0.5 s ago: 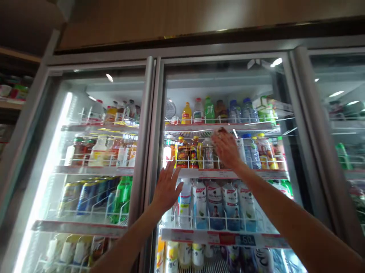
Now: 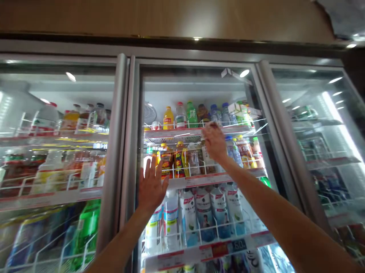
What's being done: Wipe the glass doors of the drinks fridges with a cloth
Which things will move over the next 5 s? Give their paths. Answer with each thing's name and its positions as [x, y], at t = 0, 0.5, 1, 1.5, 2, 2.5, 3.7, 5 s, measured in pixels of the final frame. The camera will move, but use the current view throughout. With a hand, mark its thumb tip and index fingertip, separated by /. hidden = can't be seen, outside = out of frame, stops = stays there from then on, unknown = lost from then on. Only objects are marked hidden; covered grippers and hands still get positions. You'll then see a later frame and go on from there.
crumpled whitish cloth: [210, 130] [235, 133] [260, 136] [243, 140] [218, 147] [227, 159] [210, 171] [172, 153]
left hand: [167, 176]/[162, 160] [165, 167]/[158, 155] [166, 167]/[158, 155] [165, 167]/[159, 156] [166, 167]/[160, 155] [166, 167]/[160, 155] [203, 186]/[203, 171] [187, 159]/[182, 149]

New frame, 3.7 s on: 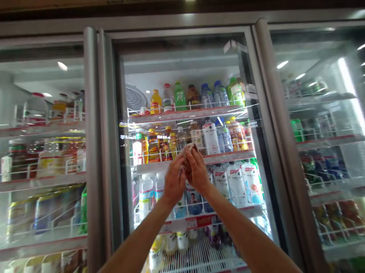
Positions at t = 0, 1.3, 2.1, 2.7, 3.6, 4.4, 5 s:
crumpled whitish cloth: [189, 154] [151, 137] [228, 181] [219, 183] [158, 181] [218, 184] [225, 205]
left hand: [180, 167]/[180, 154] [167, 143]/[163, 133] [226, 188]/[231, 178] [225, 192]/[227, 181] [170, 190]/[167, 177] [219, 193]/[224, 183] [222, 214]/[229, 203]
right hand: [186, 168]/[186, 152] [244, 153]/[250, 139] [252, 161]/[256, 147] [250, 171]/[253, 156] [232, 179]/[238, 165] [236, 182]/[239, 169] [246, 179]/[249, 164]

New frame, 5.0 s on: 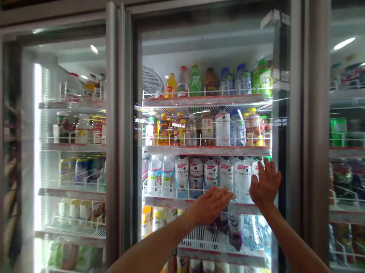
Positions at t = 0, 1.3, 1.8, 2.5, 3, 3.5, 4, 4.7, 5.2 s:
crumpled whitish cloth: [225, 196] [170, 114] [163, 122] [153, 140] [148, 159] [148, 173] [158, 172] [170, 170] [164, 179]
left hand: [219, 204]/[229, 195] [184, 122]/[181, 112] [178, 132]/[176, 122] [166, 147]/[162, 136] [162, 167]/[157, 155] [161, 180]/[157, 169] [170, 179]/[168, 168] [177, 180]/[177, 168] [171, 185]/[167, 174]
right hand: [253, 176]/[259, 162] [243, 151]/[249, 136] [244, 152]/[249, 138] [245, 155]/[251, 140] [243, 157]/[249, 143] [228, 178]/[232, 164] [227, 180]/[230, 166] [226, 181]/[231, 167] [228, 184]/[231, 170]

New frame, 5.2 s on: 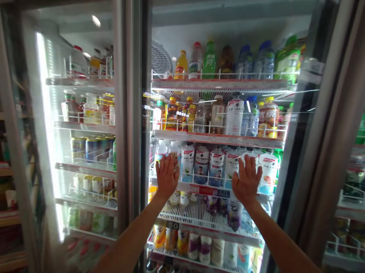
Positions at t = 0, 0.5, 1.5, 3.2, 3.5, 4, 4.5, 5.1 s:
crumpled whitish cloth: [171, 162] [172, 168] [197, 124] [283, 105] [228, 110] [266, 117] [289, 138] [225, 176]
left hand: [177, 169]/[175, 157] [177, 177]/[179, 167] [195, 131]/[199, 120] unknown
right hand: [235, 172]/[240, 158] [234, 173]/[240, 159] [227, 178]/[229, 166] [281, 105]/[289, 91] [217, 120]/[218, 106] [260, 118]/[268, 107] [278, 139]/[287, 128] [225, 180]/[225, 168]

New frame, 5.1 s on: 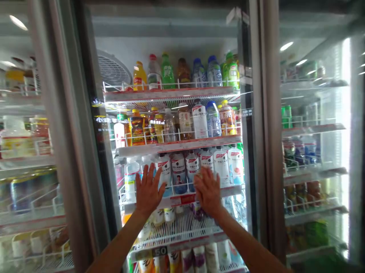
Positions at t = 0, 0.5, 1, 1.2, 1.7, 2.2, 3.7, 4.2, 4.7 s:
crumpled whitish cloth: [201, 180] [200, 186] [204, 193] [208, 191] [184, 214] [175, 217] hidden hidden [212, 125]
left hand: [163, 181]/[161, 169] [164, 190]/[164, 179] [159, 207]/[163, 197] [158, 217]/[162, 206] [156, 228]/[157, 213] [153, 233]/[153, 219] [128, 220]/[128, 199] [125, 212]/[123, 189] [139, 171]/[136, 155]
right hand: [202, 185]/[199, 174] [201, 192]/[198, 181] [197, 200]/[196, 188] [204, 195]/[202, 182] [183, 226]/[176, 217] [177, 227]/[166, 221] unknown

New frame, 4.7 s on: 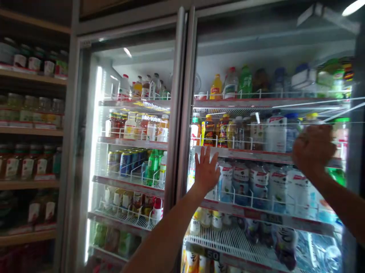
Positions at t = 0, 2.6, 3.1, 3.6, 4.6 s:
crumpled whitish cloth: [313, 138] hidden hidden outside hidden
metal-framed glass fridge door: [125, 155] [4, 150] outside outside outside

